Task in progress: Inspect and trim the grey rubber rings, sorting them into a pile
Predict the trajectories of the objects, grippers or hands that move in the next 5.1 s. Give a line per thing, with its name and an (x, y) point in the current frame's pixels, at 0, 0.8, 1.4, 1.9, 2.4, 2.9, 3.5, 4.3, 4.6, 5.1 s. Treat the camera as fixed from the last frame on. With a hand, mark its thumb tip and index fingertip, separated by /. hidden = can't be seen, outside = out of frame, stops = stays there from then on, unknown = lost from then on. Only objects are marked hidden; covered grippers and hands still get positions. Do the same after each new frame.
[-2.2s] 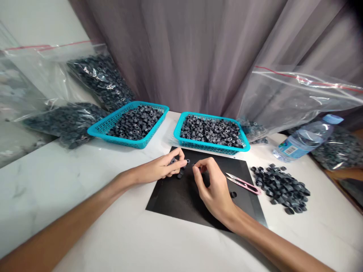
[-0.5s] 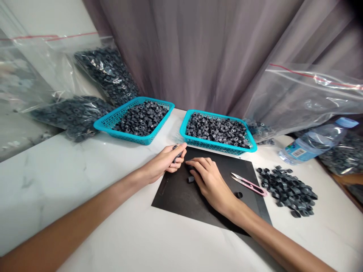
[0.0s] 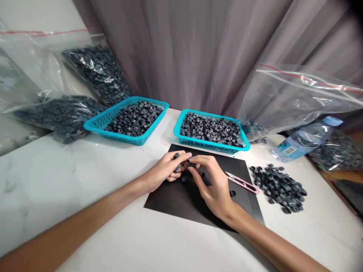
handful of grey rubber rings: (178, 164) (182, 169) (181, 165) (182, 167) (183, 167) (182, 167) (181, 166) (182, 168) (182, 164) (173, 158)
left hand: (193, 153)/(185, 164) (187, 146)/(190, 167) (196, 154)/(191, 166) (194, 153)/(188, 164) (195, 156)/(189, 165) (191, 159)/(186, 163) (185, 153)/(188, 164) (190, 157)/(191, 162) (189, 153)/(189, 163) (180, 150)/(178, 152)
right hand: (194, 170)/(190, 162) (191, 173)/(186, 165) (198, 166)/(195, 159) (203, 162)/(197, 154) (207, 160)/(202, 155) (198, 167)/(194, 159) (191, 173)/(184, 163) (189, 173)/(179, 160) (187, 178)/(172, 164) (184, 148)/(177, 150)

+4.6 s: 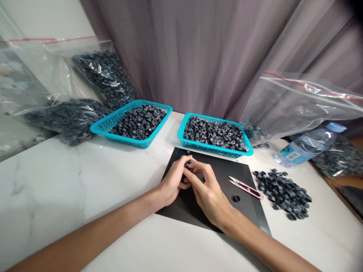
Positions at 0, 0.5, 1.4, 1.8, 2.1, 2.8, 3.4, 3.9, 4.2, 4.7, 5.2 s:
handful of grey rubber rings: (187, 168) (179, 161) (175, 161) (178, 166) (179, 167) (182, 167) (180, 168) (184, 168) (184, 167) (183, 161) (185, 163)
left hand: (195, 156)/(194, 167) (186, 153)/(183, 156) (183, 152)/(178, 159) (182, 160)/(179, 161) unknown
right hand: (192, 182)/(179, 167) (190, 152)/(184, 153) (181, 163)/(180, 163) (176, 171)/(175, 166) (179, 168)/(179, 163) (190, 167)/(186, 164) (184, 171)/(181, 166) (190, 163)/(184, 159) (187, 161)/(187, 161) (191, 155)/(193, 155) (195, 152)/(195, 148)

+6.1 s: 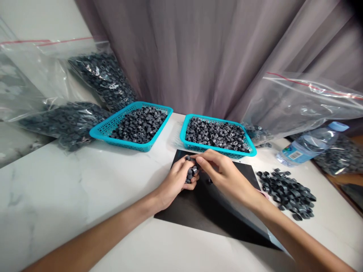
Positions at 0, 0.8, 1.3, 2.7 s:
left hand: (197, 161)/(198, 166) (194, 157)/(196, 169) (194, 157)/(191, 166) (335, 62)/(328, 61)
right hand: (197, 160)/(188, 161) (188, 171)/(186, 167) (192, 169)/(187, 172) (220, 197)/(218, 201)

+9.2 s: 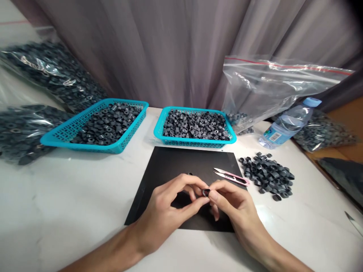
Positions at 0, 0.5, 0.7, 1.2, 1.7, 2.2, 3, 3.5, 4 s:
grey rubber ring: (206, 193) (205, 190) (204, 194) (205, 191) (207, 194) (208, 191) (202, 184) (208, 187) (207, 188)
left hand: (203, 199)/(206, 190) (204, 198)/(204, 186) (200, 201)/(205, 186) (202, 200)/(204, 189) (209, 199)/(207, 198) (206, 194)/(206, 189) (202, 182)/(205, 184) (205, 187)/(213, 184) (205, 186)/(218, 191)
right hand: (211, 195)/(208, 199) (223, 190)/(218, 196) (205, 201)/(207, 196) (209, 191)/(207, 198) (212, 194)/(210, 201) (217, 192)/(212, 190) (213, 195)/(213, 180) (212, 195)/(211, 183) (214, 194)/(207, 183)

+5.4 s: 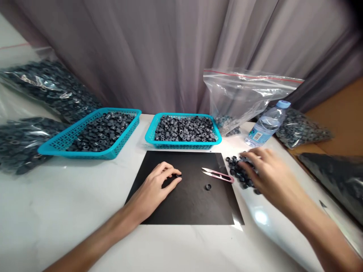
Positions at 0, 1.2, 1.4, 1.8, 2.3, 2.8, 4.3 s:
grey rubber ring: (178, 176) (191, 190) (190, 192) (189, 195) (190, 193) (191, 191) hidden
grey rubber ring: (208, 187) (202, 188) (202, 190) (199, 194) (200, 192) (200, 192) hidden
left hand: (181, 178)/(183, 176) (193, 193)/(200, 187) (194, 195)/(199, 189) (195, 200)/(190, 193) (194, 199)/(192, 191) (194, 196)/(193, 189) (185, 181)/(187, 180)
right hand: (242, 166)/(240, 160) (205, 193)/(201, 184) (205, 196)/(200, 186) (201, 198)/(197, 192) (201, 199)/(196, 189) (201, 199)/(197, 190) (236, 163)/(236, 160)

